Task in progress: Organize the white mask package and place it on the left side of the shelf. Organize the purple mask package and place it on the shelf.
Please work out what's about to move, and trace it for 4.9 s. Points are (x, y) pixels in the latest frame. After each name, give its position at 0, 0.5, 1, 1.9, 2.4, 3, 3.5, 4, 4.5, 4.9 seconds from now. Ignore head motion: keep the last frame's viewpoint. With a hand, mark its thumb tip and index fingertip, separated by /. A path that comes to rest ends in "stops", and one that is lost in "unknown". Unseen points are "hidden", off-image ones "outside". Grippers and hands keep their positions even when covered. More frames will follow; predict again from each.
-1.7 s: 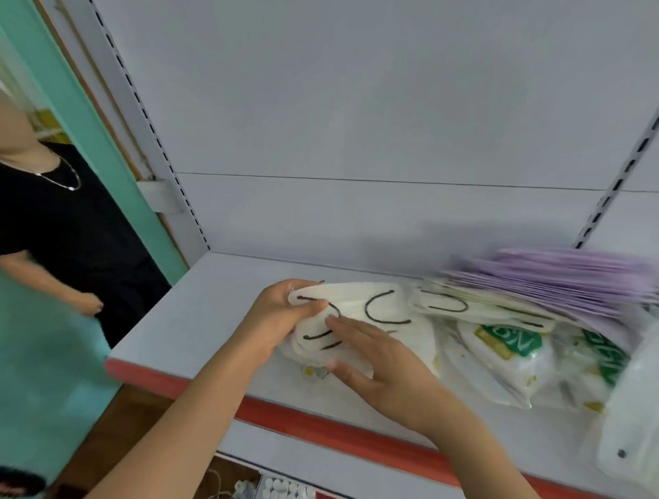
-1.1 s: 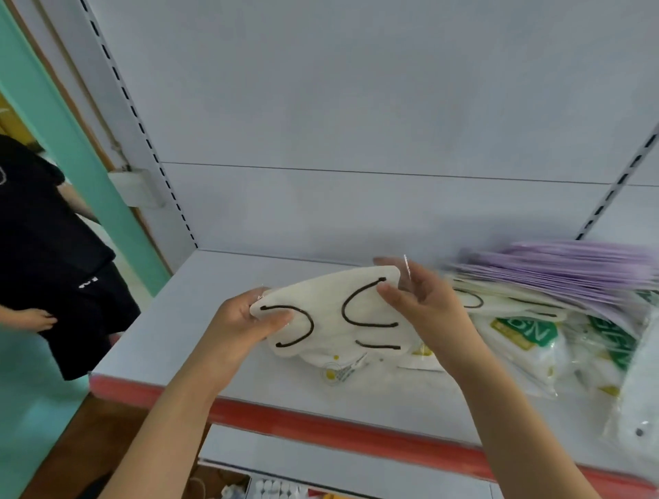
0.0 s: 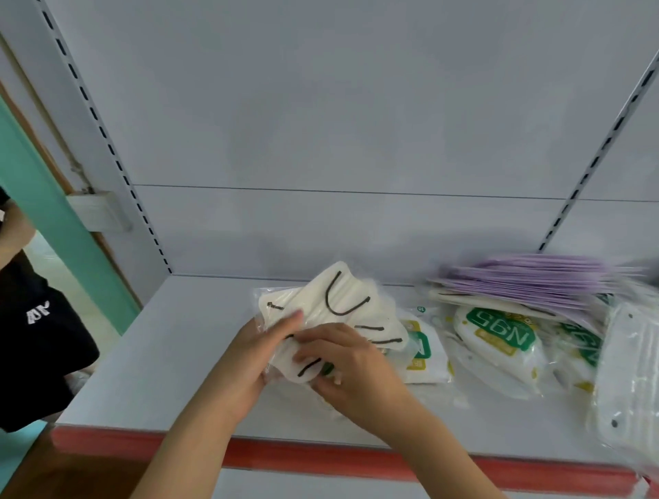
stack of white mask packs with black loops: (329, 314) (363, 317) (341, 308) (344, 298) (360, 324) (262, 282) (204, 290) (206, 289) (234, 286) (234, 286)
stack of purple mask packs: (530, 281) (530, 281) (530, 281) (530, 281) (530, 281) (530, 281) (530, 281) (530, 281) (530, 281) (513, 297)
left hand: (298, 308)/(312, 307) (326, 338)/(327, 304) (301, 324)/(308, 302) (302, 318)/(300, 295) (316, 345)/(304, 296) (221, 296)/(224, 276) (174, 289)/(144, 266) (185, 295)/(168, 280) (410, 317)/(422, 294) (479, 294)/(477, 281)
right hand: (311, 374)/(297, 358) (413, 308)/(425, 263) (484, 291)/(485, 293) (391, 302)/(435, 251) (398, 337)/(401, 290) (292, 280)/(293, 265) (233, 284)/(263, 271) (223, 288)/(248, 274) (474, 305)/(501, 253) (549, 274)/(544, 271)

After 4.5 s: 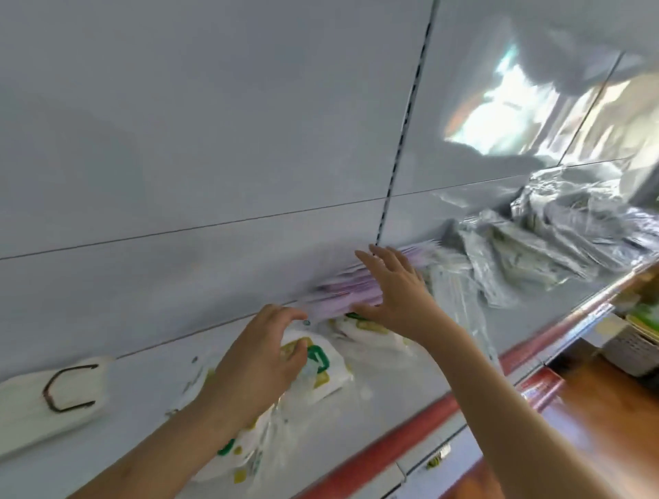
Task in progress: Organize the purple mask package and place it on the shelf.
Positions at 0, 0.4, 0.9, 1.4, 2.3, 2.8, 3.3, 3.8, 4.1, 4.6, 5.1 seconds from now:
stack of purple mask packs: (348, 291) (364, 288) (344, 298) (331, 280) (330, 275) (312, 275) (291, 294) (341, 299) (331, 299) (302, 325) (300, 326)
left hand: (305, 337)/(310, 310) (352, 291)/(346, 280) (347, 297)/(339, 290) (338, 263)/(338, 271) (348, 278)/(315, 259) (340, 279)/(321, 274) (311, 298)/(297, 290) (345, 281)/(326, 276) (369, 292)/(324, 277) (341, 315)/(310, 302) (316, 309)/(299, 295)
right hand: (351, 303)/(358, 251) (391, 257)/(387, 255) (386, 316)/(387, 301) (366, 310)/(360, 245) (350, 260)/(347, 231) (377, 240)/(362, 229) (399, 239)/(405, 250) (372, 271)/(359, 256) (358, 270)/(364, 276) (382, 280)/(372, 255) (385, 247)/(408, 264)

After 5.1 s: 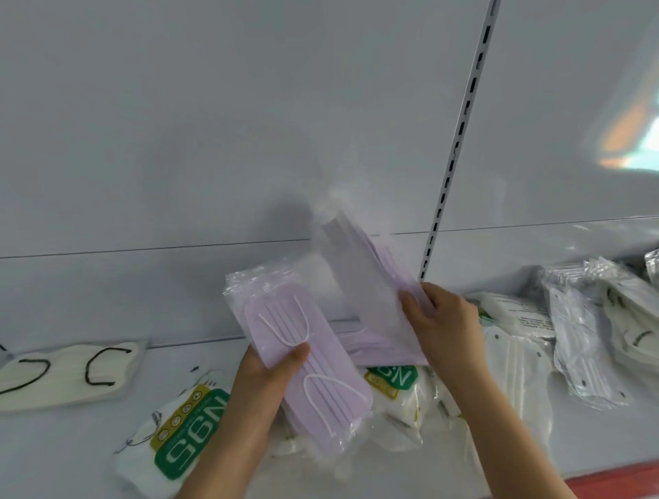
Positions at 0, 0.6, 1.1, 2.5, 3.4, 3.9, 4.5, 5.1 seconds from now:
stack of purple mask packs: (304, 360) (298, 329) (358, 378) (300, 359) (358, 394) (394, 382) (394, 397) (10, 440)
left hand: (308, 350)/(296, 329) (322, 347)/(305, 315) (360, 394)/(337, 337) (313, 361)/(295, 333) (364, 384)/(346, 336) (388, 400)/(372, 356) (394, 447)/(391, 386) (57, 473)/(18, 418)
right hand: (406, 293)/(429, 320) (346, 336)/(358, 281) (355, 369)/(371, 308) (405, 299)/(426, 331) (361, 381)/(381, 293) (376, 372)/(402, 340) (378, 409)/(383, 364) (68, 395)/(67, 390)

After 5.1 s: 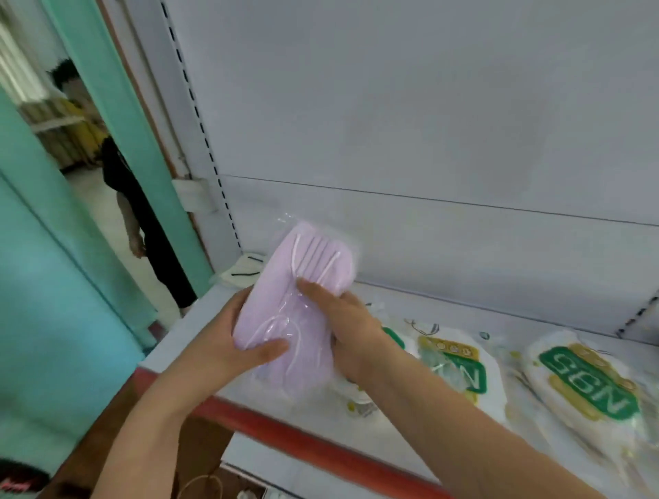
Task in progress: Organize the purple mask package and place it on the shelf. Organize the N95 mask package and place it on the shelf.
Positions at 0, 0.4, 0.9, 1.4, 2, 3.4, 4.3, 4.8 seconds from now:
stack of purple mask packs: (297, 303) (349, 327) (332, 319) (338, 303) stops
bunch of N95 mask packs: (383, 345) (383, 345) (383, 345) (383, 345) (488, 355) (403, 309) (243, 317) (229, 319)
left hand: (292, 340)/(275, 292) (340, 340)/(333, 312) (336, 396)/(314, 296) (352, 313)/(330, 261) (464, 332)/(450, 299) (407, 292)/(397, 282) (228, 288)/(207, 270) (551, 362)/(509, 333)
right hand: (301, 289)/(295, 286) (344, 300)/(354, 305) (337, 298)/(351, 304) (407, 282)/(429, 251) (519, 332)/(529, 340) (389, 305)/(398, 249) (230, 308)/(263, 291) (597, 377)/outside

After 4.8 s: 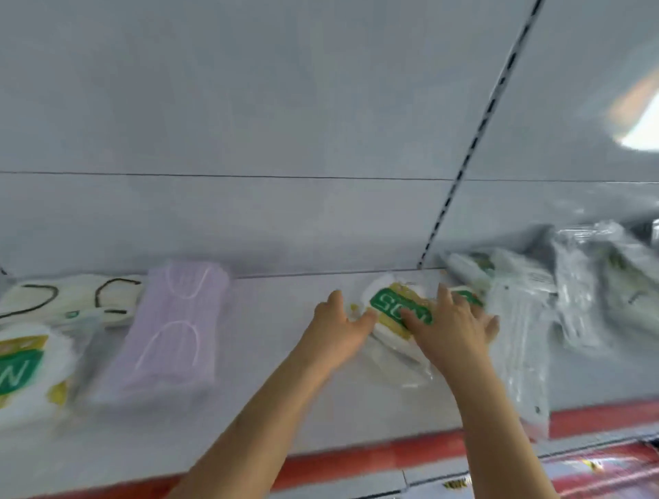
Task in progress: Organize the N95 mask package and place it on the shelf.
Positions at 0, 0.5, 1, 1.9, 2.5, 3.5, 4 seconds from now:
stack of purple mask packs: (173, 329) (173, 329) (173, 329) (173, 329) (180, 322) (201, 330) (201, 330)
bunch of N95 mask packs: (26, 372) (26, 372) (26, 372) (26, 371) (273, 304) (264, 327) (264, 327)
N95 mask pack: (399, 312) (352, 312) (13, 307) outside (276, 266) (271, 303) (271, 303)
N95 mask pack: (468, 300) (468, 300) (468, 300) (468, 300) (468, 300) (447, 309) (416, 252)
bunch of white mask packs with black loops: (518, 345) (518, 345) (518, 345) (518, 345) (518, 345) (518, 345) (452, 333)
left hand: (374, 306)/(345, 291) (329, 277)/(320, 272) outside outside (186, 306)/(156, 289) (456, 285)/(462, 308) (416, 267)/(407, 262)
right hand: (407, 305)/(444, 284) (355, 287)/(371, 277) (73, 276)/(93, 273) outside/(49, 264) (275, 274)/(301, 261) (449, 295)/(442, 286) (445, 326)/(501, 300)

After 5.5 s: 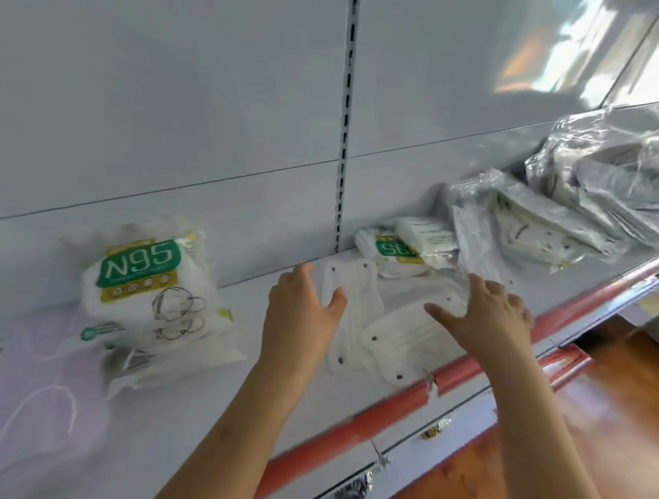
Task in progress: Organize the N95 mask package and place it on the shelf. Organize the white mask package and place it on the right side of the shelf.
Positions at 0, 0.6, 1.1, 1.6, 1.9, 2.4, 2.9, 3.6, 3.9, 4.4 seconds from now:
bunch of white mask packs with black loops: (381, 324) (365, 311) (361, 279) (342, 305) (364, 282) (395, 269) (443, 254) (515, 229) (515, 229) (509, 249)
white mask pack with black loops: (479, 245) (479, 245) (479, 245) (478, 232) (494, 228) (481, 255) (467, 262) (534, 230) (536, 227) hidden
white mask pack with black loops: (556, 216) (556, 216) (556, 216) (556, 216) (556, 216) (556, 216) (556, 216) (542, 200) (593, 180) (510, 253)
left hand: (342, 288)/(310, 267) (373, 279)/(354, 306) (342, 313)/(339, 269) (340, 290)/(341, 293) (366, 267)/(361, 282) (385, 256)/(393, 253) (444, 237)/(449, 251) (505, 223)/(501, 221) (501, 220)/(497, 215) (498, 236)/(491, 234)
right hand: (426, 302)/(473, 279) (388, 292)/(405, 276) (362, 270)/(362, 274) (458, 260)/(477, 241) (507, 266)/(497, 268) (496, 259)/(498, 282) (465, 271)/(474, 277) (567, 197)/(564, 209) (596, 182)/(595, 176) (536, 218)/(535, 199)

